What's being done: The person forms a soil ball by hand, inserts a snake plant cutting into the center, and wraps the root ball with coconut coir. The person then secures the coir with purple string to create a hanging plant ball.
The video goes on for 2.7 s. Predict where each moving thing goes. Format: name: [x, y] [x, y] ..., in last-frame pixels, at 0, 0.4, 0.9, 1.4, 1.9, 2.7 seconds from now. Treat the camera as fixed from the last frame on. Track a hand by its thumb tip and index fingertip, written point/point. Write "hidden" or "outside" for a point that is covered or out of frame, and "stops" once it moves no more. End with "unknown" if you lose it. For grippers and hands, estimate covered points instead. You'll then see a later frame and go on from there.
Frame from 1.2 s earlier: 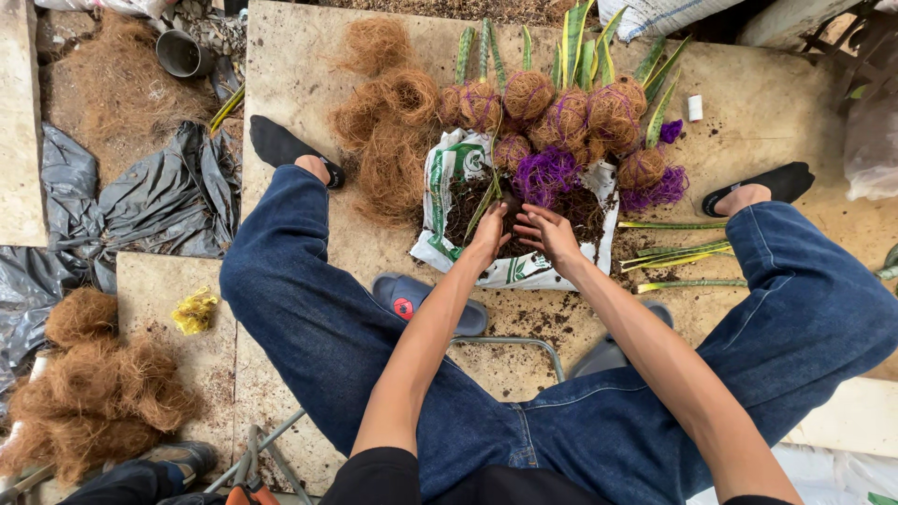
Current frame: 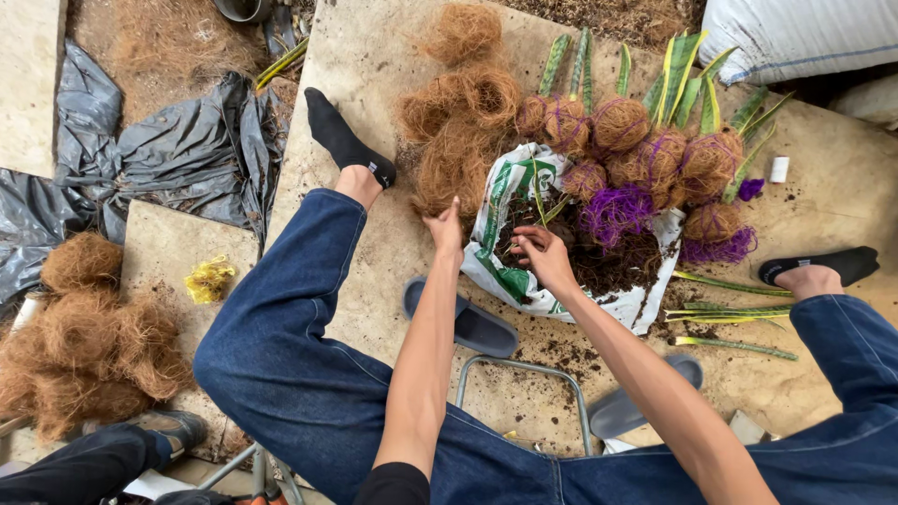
dark soil ball: [537, 236] [537, 236] [554, 240] [559, 236] [575, 234] [555, 247]
snake plant cutting: [556, 210] [556, 210] [537, 220] [536, 213] [548, 225] [528, 227]
yellow-edged snake plant cutting: [537, 192] [537, 192] [537, 192] [561, 187] [593, 180] [554, 200]
left hand: [459, 193]/[420, 208] [462, 185]/[453, 186] [532, 231]/[522, 217] [516, 225]/[515, 211] [536, 234]/[533, 235] [546, 247]/[537, 245]
right hand: [521, 235]/[515, 230] [523, 236]/[523, 226] [541, 249]/[559, 226] [542, 238]/[562, 229] [555, 235]/[586, 221] [542, 253]/[564, 228]

